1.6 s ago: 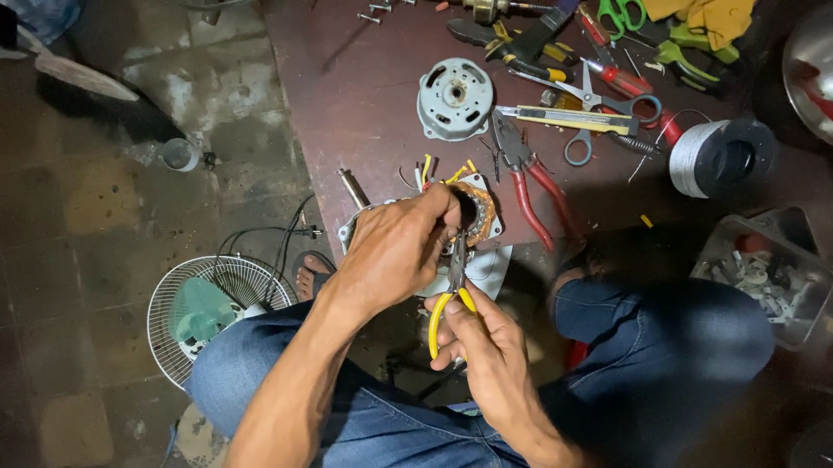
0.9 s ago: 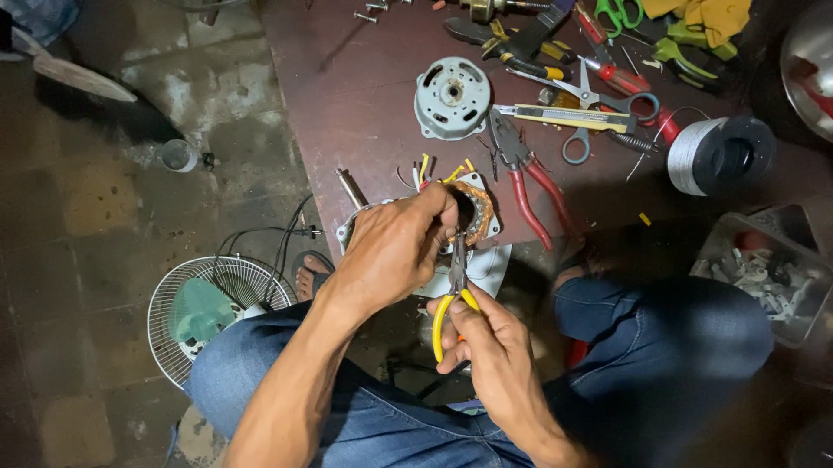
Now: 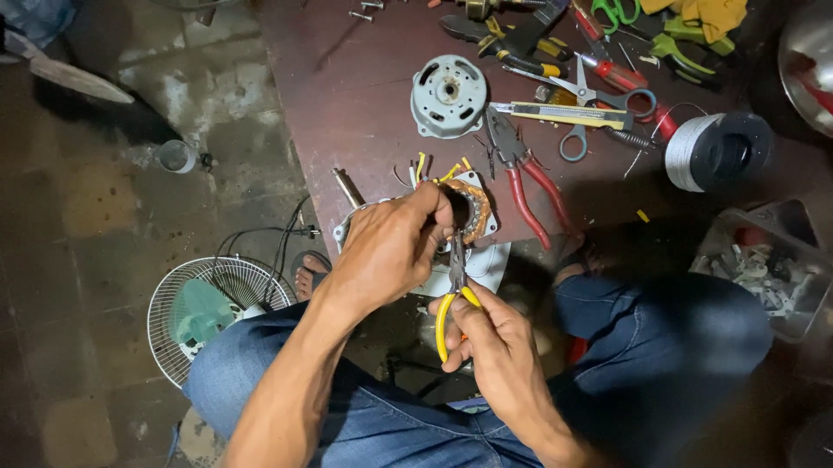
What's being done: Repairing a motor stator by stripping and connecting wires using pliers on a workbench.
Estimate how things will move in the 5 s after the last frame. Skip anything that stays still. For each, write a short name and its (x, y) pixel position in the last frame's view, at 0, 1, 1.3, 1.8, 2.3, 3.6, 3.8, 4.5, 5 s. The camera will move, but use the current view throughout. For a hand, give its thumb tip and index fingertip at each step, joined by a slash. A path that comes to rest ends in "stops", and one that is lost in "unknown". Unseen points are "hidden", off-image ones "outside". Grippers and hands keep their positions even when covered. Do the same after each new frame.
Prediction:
yellow-handled needle-nose pliers: (457, 291) (458, 290) (459, 291) (459, 291) (542, 271) (474, 290) (473, 290) (461, 290) (461, 287)
right hand: (456, 299)/(429, 304) (462, 301)/(431, 307) (462, 302)/(433, 310) (461, 301)/(431, 310) (526, 287)/(524, 270) (473, 299)/(449, 304) (471, 294)/(448, 298) (460, 299)/(440, 288) (459, 294)/(431, 308)

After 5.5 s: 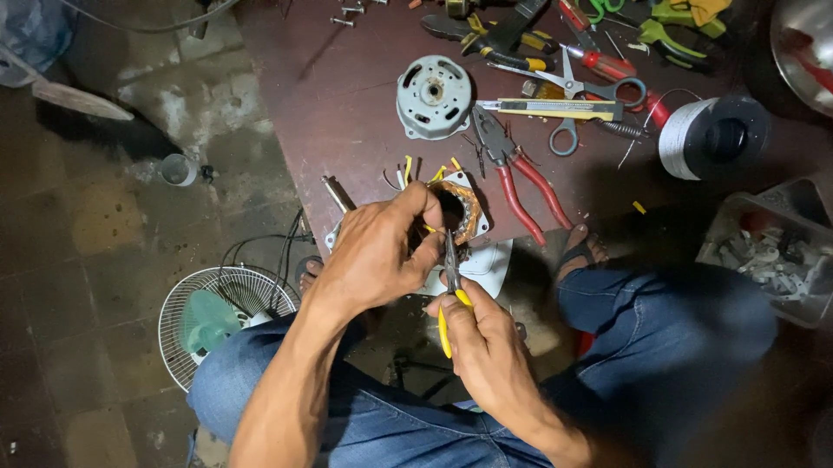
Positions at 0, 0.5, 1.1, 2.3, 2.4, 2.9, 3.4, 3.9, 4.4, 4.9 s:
yellow-handled needle-nose pliers: (453, 291) (455, 294) (509, 306) (511, 303) (512, 302) (513, 304) (516, 303) (517, 302) (557, 269) hidden
left hand: (429, 242)/(430, 228) (426, 242)/(429, 226) (448, 240)/(435, 226) (448, 235)/(431, 228) (448, 236)/(429, 230) (427, 253)/(441, 222) (436, 244)/(444, 222) (446, 239)/(436, 219) (451, 245)/(441, 194) (407, 229)/(433, 204)
right hand: (448, 300)/(428, 314) (456, 306)/(431, 318) (509, 317)/(479, 320) (511, 312)/(481, 315) (511, 312)/(482, 314) (513, 316)/(485, 317) (516, 312)/(487, 315) (516, 315)/(487, 315) (551, 285)/(530, 278) (554, 189)/(571, 175)

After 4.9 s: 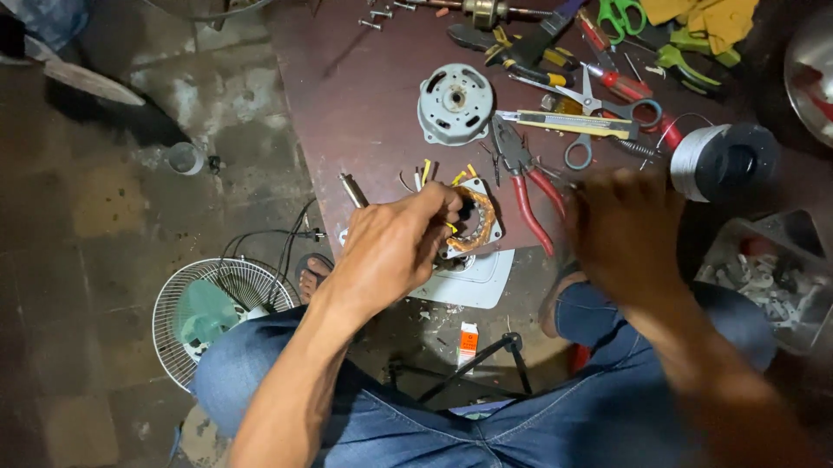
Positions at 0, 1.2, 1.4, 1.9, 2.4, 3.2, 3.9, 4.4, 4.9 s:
left hand: (424, 232)/(453, 209) (440, 231)/(454, 210) (443, 232)/(453, 211) (450, 230)/(460, 220) (453, 235)/(459, 238) (468, 238)/(483, 234) (476, 235)/(472, 232) (367, 187)/(388, 166) (375, 189)/(380, 179)
right hand: (569, 202)/(585, 190) (469, 241)/(481, 241) (473, 236)/(483, 240) (522, 219)/(520, 204) (529, 216)/(528, 200) (537, 205)/(538, 191) (529, 213)/(542, 195) (506, 230)/(503, 224) (465, 233)/(470, 233)

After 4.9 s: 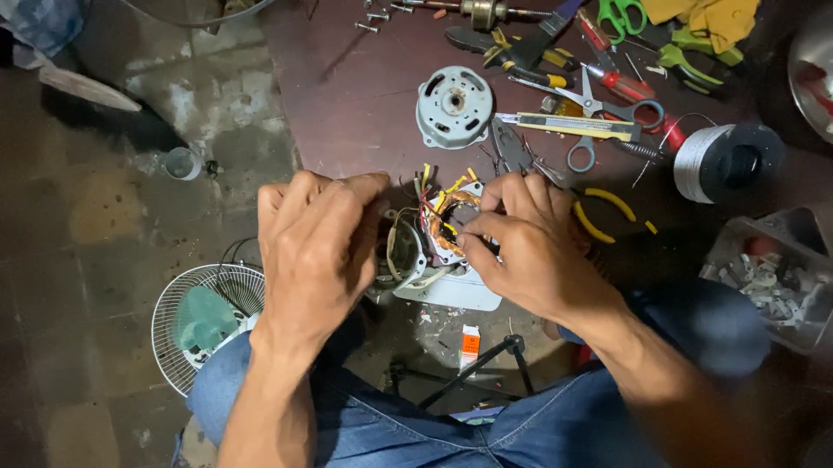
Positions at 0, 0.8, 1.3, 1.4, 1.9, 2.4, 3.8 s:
copper-wound motor stator with lead wires: (458, 222) (460, 223) (465, 221) (465, 221) (471, 205) stops
left hand: (372, 201)/(377, 191) (390, 207)/(388, 194) (389, 212)/(404, 194) (387, 219)/(412, 195) (422, 225)/(466, 193) (418, 243)/(477, 200) (418, 200)/(414, 169)
right hand: (465, 242)/(470, 241) (470, 234)/(481, 238) (513, 221)/(502, 224) (508, 235)/(500, 229) (524, 261)/(521, 245) (533, 259)/(531, 242) (496, 270)/(481, 245)

